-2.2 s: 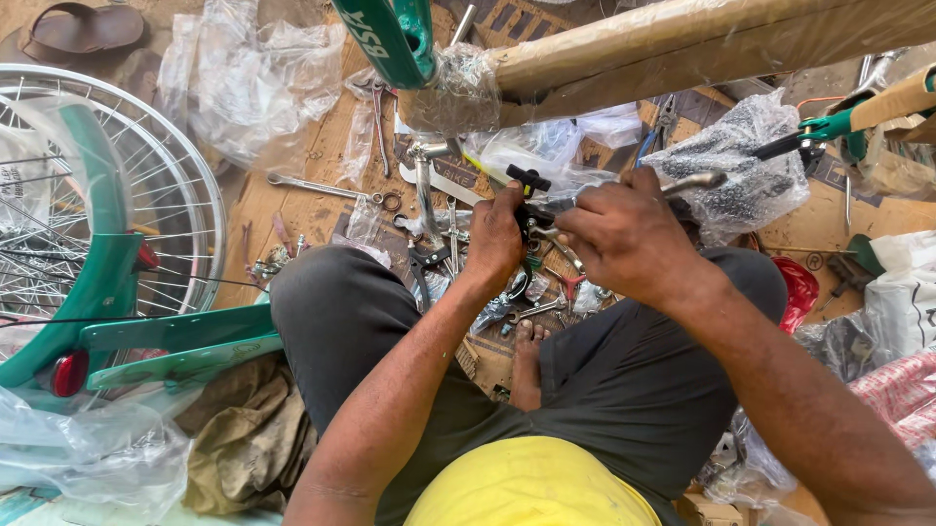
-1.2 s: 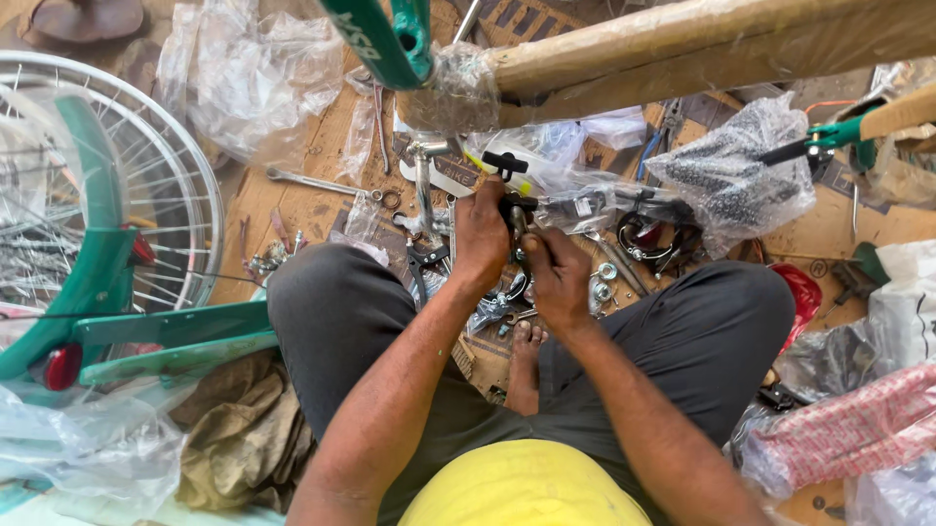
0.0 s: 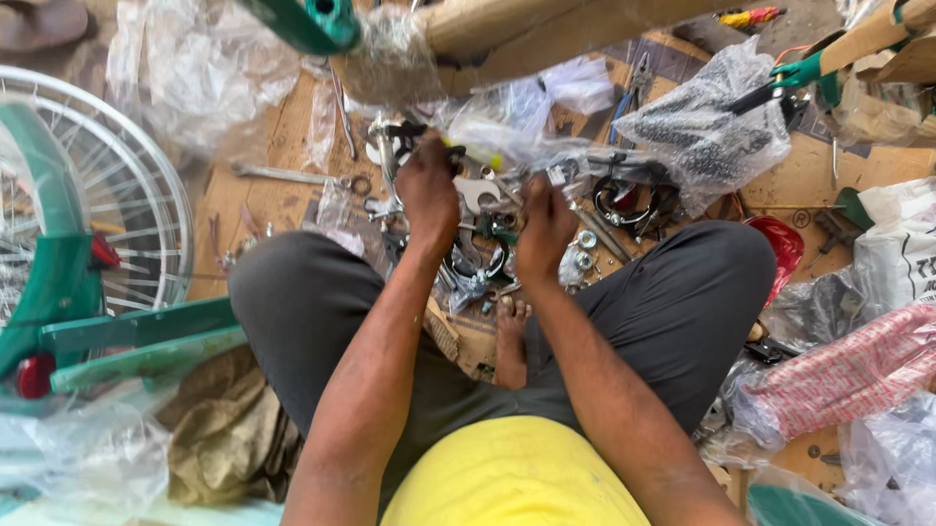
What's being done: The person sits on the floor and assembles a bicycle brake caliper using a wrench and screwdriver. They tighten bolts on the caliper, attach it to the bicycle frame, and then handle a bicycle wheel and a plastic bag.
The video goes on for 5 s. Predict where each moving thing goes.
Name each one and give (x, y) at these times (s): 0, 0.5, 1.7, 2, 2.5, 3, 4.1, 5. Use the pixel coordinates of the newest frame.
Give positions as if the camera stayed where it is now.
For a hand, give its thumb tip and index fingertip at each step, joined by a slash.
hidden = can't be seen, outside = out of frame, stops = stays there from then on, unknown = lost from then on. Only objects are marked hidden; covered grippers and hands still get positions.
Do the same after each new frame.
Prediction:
steel ring wrench: (532, 187) hidden (518, 164) (508, 204) (498, 216) (504, 290) (448, 310) (417, 279)
black brake caliper: (417, 146) (260, 254) hidden hidden hidden hidden hidden hidden
black brake caliper: (471, 266) hidden (472, 160) (434, 159) (449, 177) (438, 256) (337, 284) (322, 281)
left hand: (439, 139)/(457, 162) (581, 176)/(569, 151) (462, 174)/(471, 152) (465, 190)/(455, 156) (473, 219)/(468, 175) (482, 316)/(476, 255) (412, 316)/(384, 272) (380, 307)/(363, 261)
right hand: (534, 185)/(525, 204) (502, 234)/(512, 228) (494, 180)/(499, 181) (520, 195)/(518, 204) (498, 227)/(494, 228) (510, 302)/(510, 311) (434, 320)/(428, 299) (406, 286)/(415, 281)

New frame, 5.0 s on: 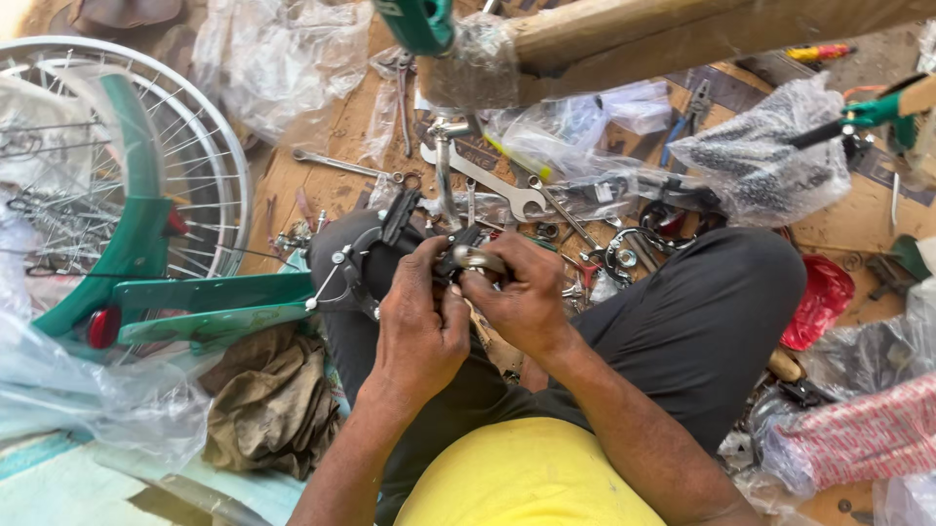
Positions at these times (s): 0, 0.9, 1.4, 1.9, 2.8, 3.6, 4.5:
steel ring wrench: (483, 263) (466, 233) (486, 235) (480, 224) (486, 251) (472, 256) (442, 274)
black brake caliper: (402, 248) (401, 255) (401, 258) (410, 247) (406, 241) (380, 252) (371, 253)
left hand: (446, 284)/(437, 237) (424, 304)/(401, 247) (432, 296)/(425, 264) (460, 282)/(461, 266) (467, 249)/(461, 259) (415, 221)/(428, 233) (421, 223)/(428, 212)
right hand: (470, 268)/(481, 264) (450, 250)/(448, 271) (464, 249)/(451, 268) (468, 262)/(487, 260) (486, 277)/(474, 270) (445, 280)/(453, 247) (436, 284)/(435, 286)

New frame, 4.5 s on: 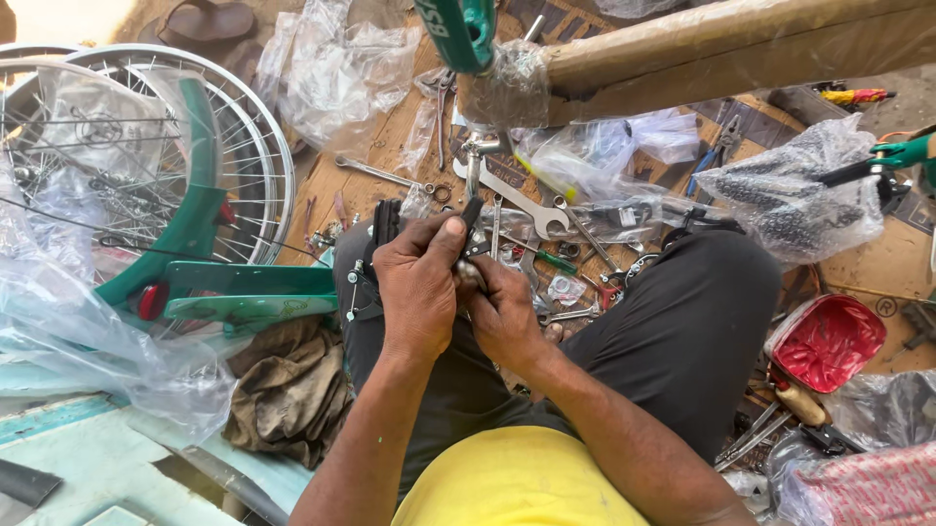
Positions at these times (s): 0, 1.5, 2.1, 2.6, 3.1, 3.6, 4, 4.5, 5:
steel ring wrench: (471, 275) (622, 221) (594, 224) (588, 211) (624, 230) (657, 147) (588, 218) (607, 228) (651, 145)
black brake caliper: (407, 248) (555, 200) (576, 198) (561, 192) (569, 198) (559, 191) (573, 201) (574, 194) (550, 189)
left hand: (455, 224)/(462, 214) (530, 167)/(579, 184) (559, 178)/(582, 208) (566, 182)/(589, 213) (549, 170)/(581, 194) (548, 172)/(570, 204) (549, 173)/(583, 191) (546, 171)/(586, 185) (555, 174)/(580, 193)
right hand: (464, 284)/(463, 286) (606, 214)/(599, 215) (587, 215)/(607, 214) (590, 209)/(604, 203) (607, 238)/(611, 220) (604, 203)/(610, 207) (587, 222)/(594, 220) (592, 231)/(602, 220) (594, 205)/(600, 207)

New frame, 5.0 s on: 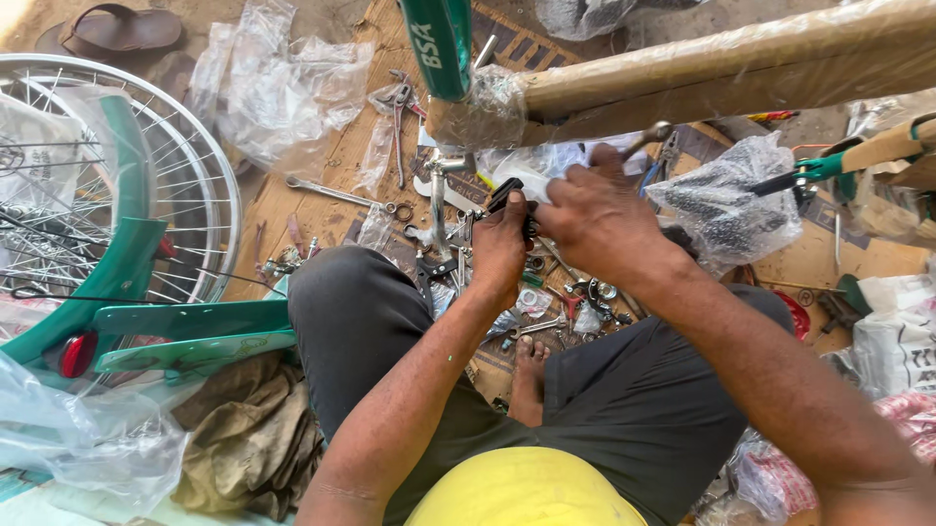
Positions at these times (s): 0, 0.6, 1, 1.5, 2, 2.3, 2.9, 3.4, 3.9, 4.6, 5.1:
steel ring wrench: (607, 168) (572, 240) (637, 204) (646, 205) (507, 237) (585, 219) (582, 196) (534, 254) (550, 200) (503, 224) (611, 226)
black brake caliper: (509, 207) (522, 212) (524, 218) (511, 232) (465, 213) (474, 212) (476, 194) (474, 207) (480, 201) (463, 201) (541, 221)
left hand: (513, 193)/(537, 211) (500, 185)/(529, 198) (502, 197)/(531, 207) (492, 194)/(532, 230) (460, 189)/(490, 226) (457, 182)/(496, 227) (492, 184)/(513, 221) (467, 181)/(499, 222) (472, 182)/(498, 224) (464, 177)/(489, 219) (528, 234)/(515, 268)
right hand: (556, 225)/(562, 227) (552, 244)/(561, 240) (556, 242)/(577, 235) (534, 260)/(558, 242) (510, 247)/(513, 244) (525, 242)/(530, 232) (542, 229)/(557, 221) (521, 245)/(531, 243) (530, 221)/(544, 224) (507, 220)/(519, 220) (601, 239)/(593, 218)

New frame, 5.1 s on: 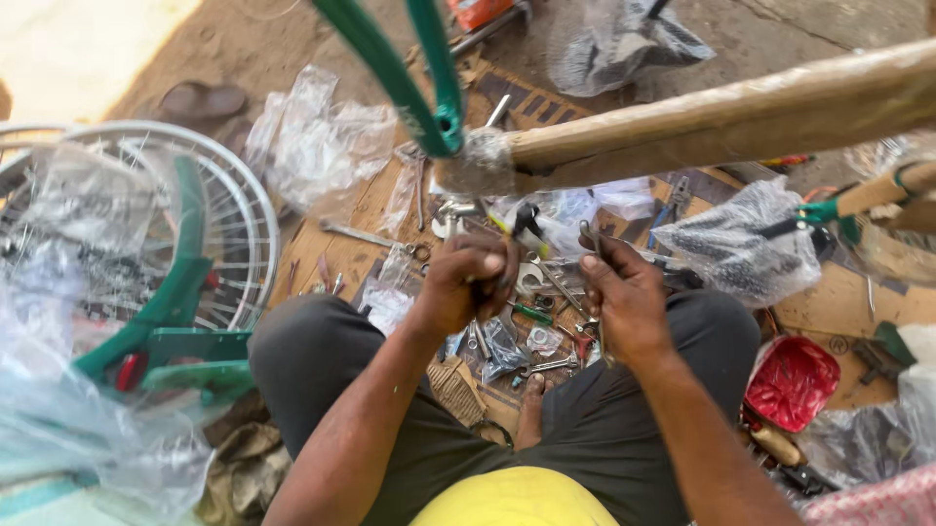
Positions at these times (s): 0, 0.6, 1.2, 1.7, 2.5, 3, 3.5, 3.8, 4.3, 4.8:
steel ring wrench: (594, 248) (755, 372) (831, 397) (796, 464) (709, 322) (643, 309) (582, 274) (586, 272) (619, 284) (633, 308)
black brake caliper: (512, 241) (643, 302) (664, 309) (676, 328) (667, 300) (552, 299) (542, 287) (540, 286) (558, 293) (586, 340)
left hand: (498, 253)/(492, 285) (598, 293)/(577, 317) (631, 325)/(600, 337) (651, 354)/(633, 359) (638, 309)/(646, 308) (534, 333)/(553, 321) (516, 345)/(521, 330) (518, 334)/(539, 281) (551, 317)/(559, 266) (601, 369)/(616, 352)
right hand: (584, 260)/(577, 241) (682, 303)/(654, 267) (718, 324)/(696, 293) (723, 370)/(710, 319) (709, 311)/(712, 283) (662, 287)/(621, 299) (566, 279)/(560, 294) (563, 271)/(558, 279) (598, 286)/(587, 283) (615, 309)/(603, 310)

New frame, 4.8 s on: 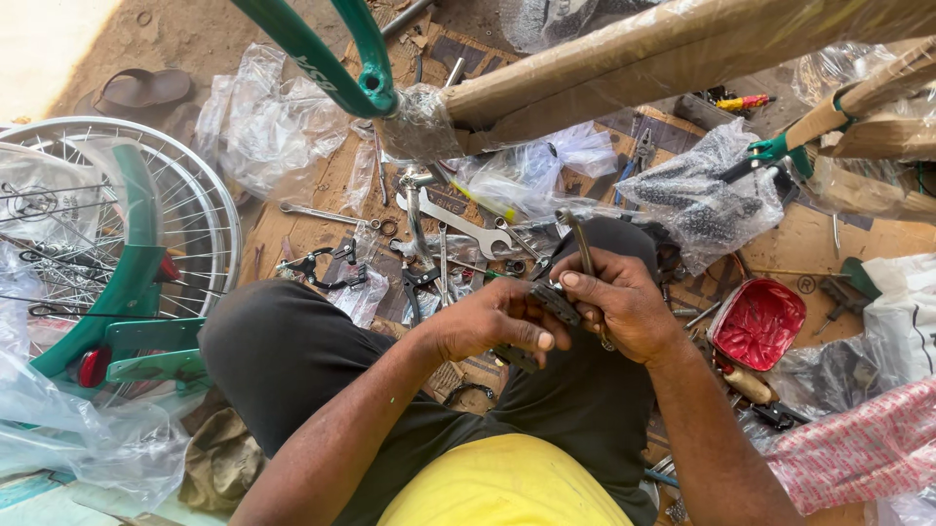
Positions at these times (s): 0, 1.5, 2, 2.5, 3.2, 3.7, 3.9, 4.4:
steel ring wrench: (588, 275) (467, 228) (469, 203) (481, 232) (496, 249) (485, 233) (490, 230) (513, 235)
black brake caliper: (541, 310) (445, 257) (447, 248) (439, 242) (456, 272) (445, 246) (447, 248) (469, 241)
left hand: (553, 336)/(571, 320) (470, 252)/(473, 265) (462, 236)/(459, 251) (450, 232)/(449, 244) (470, 285)/(459, 281) (438, 213)/(453, 240) (436, 215)/(450, 239) (450, 211)/(466, 238)
right hand: (569, 277)/(559, 279) (463, 234)/(447, 218) (477, 201)/(475, 194) (472, 228)/(457, 199) (501, 255)/(487, 243) (479, 232)/(465, 208) (478, 233)/(463, 211) (505, 237)/(484, 207)

